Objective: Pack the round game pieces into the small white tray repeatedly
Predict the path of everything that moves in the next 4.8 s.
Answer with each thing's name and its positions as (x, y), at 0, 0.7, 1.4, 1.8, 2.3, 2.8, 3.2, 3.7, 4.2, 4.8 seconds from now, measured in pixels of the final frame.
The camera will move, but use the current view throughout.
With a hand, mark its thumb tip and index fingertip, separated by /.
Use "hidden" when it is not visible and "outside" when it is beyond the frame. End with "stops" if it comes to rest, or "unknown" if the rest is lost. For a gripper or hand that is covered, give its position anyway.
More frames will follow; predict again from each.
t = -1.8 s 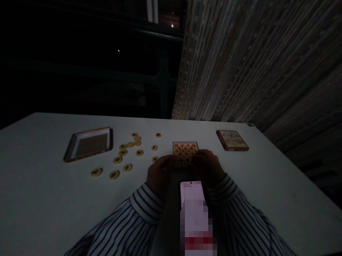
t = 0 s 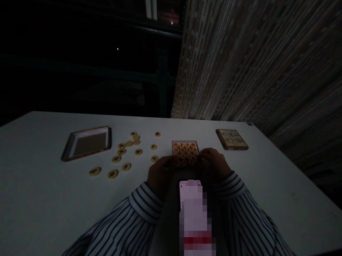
left hand: (176, 161)/(177, 158) (177, 160)/(177, 158) (177, 160)/(178, 158) (177, 161)/(177, 158) (176, 161)/(177, 158) (168, 155)/(168, 153) (148, 144)/(147, 142) (148, 153)/(147, 149) (155, 164)/(155, 154) (154, 162)/(156, 154)
right hand: (199, 163)/(197, 158) (199, 163)/(197, 156) (194, 165)/(192, 158) (193, 165)/(193, 158) (194, 165)/(193, 157) (202, 155)/(200, 152) (215, 148)/(210, 146) (204, 154)/(200, 152) (180, 158)/(178, 157) (180, 164)/(179, 162)

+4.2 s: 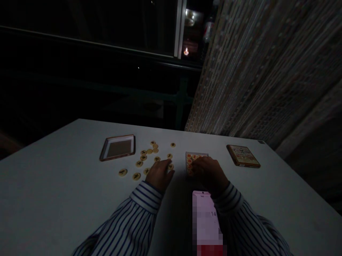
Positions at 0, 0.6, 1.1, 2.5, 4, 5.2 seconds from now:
round wooden game piece: (171, 166) (171, 167) (173, 165) (187, 171) hidden hidden
left hand: (172, 171)/(172, 162) (171, 170)/(172, 162) (173, 167)/(174, 159) (187, 177)/(187, 166) (188, 172)/(189, 173) (184, 168)/(183, 168)
right hand: (195, 168)/(193, 167) (195, 173)/(194, 171) (197, 173)/(196, 172) (195, 177)/(192, 171) (192, 180)/(189, 175) (198, 173)/(200, 169)

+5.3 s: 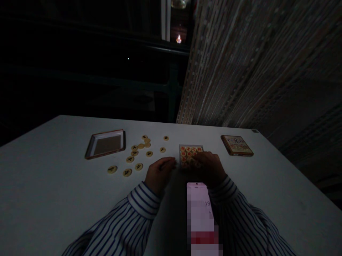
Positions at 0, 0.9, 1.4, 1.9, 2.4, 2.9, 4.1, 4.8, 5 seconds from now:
right hand: (192, 165)/(194, 159) (194, 168)/(193, 161) (193, 169)/(193, 161) (192, 168)/(192, 161) (192, 167)/(192, 162) (194, 167)/(192, 162) (193, 166)/(191, 161) (199, 162)/(196, 160) (202, 159)/(199, 159)

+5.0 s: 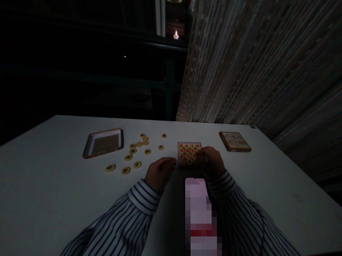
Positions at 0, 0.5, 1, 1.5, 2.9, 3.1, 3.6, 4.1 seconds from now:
round wooden game piece: (137, 164) (137, 164) (137, 164) (137, 164) (137, 164) (138, 162) (138, 163) (148, 162)
left hand: (175, 162)/(176, 161) (171, 162)/(170, 162) (147, 159)/(146, 158) (128, 163)/(129, 159) (136, 168)/(137, 158) (137, 167)/(136, 156) (138, 167)/(137, 157) (148, 168)/(147, 156)
right hand: (200, 155)/(197, 156) (204, 152)/(201, 154) (208, 150)/(203, 147) (190, 159)/(187, 158) (169, 167)/(166, 163) (170, 168)/(167, 163) (174, 168)/(170, 162) (180, 165)/(177, 161)

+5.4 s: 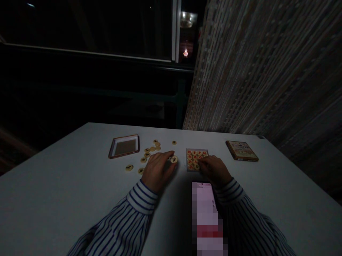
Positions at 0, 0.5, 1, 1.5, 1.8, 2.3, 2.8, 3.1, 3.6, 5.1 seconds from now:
round wooden game piece: (174, 159) (182, 159) (181, 164) (181, 165) (181, 165) (181, 165) (185, 166) (190, 165) stops
left hand: (174, 163)/(174, 154) (181, 163)/(182, 153) (182, 167)/(182, 159) (182, 168)/(181, 159) (182, 168)/(181, 159) (182, 168)/(181, 159) (185, 170)/(186, 161) (188, 172)/(189, 162) (192, 173)/(192, 165) (188, 166)/(189, 164)
right hand: (201, 164)/(199, 163) (202, 165)/(199, 163) (199, 167)/(195, 164) (198, 167)/(195, 165) (198, 167)/(195, 166) (199, 167)/(196, 164) (208, 162)/(206, 160) (198, 167)/(197, 169) (195, 170)/(194, 168) (195, 169)/(194, 167)

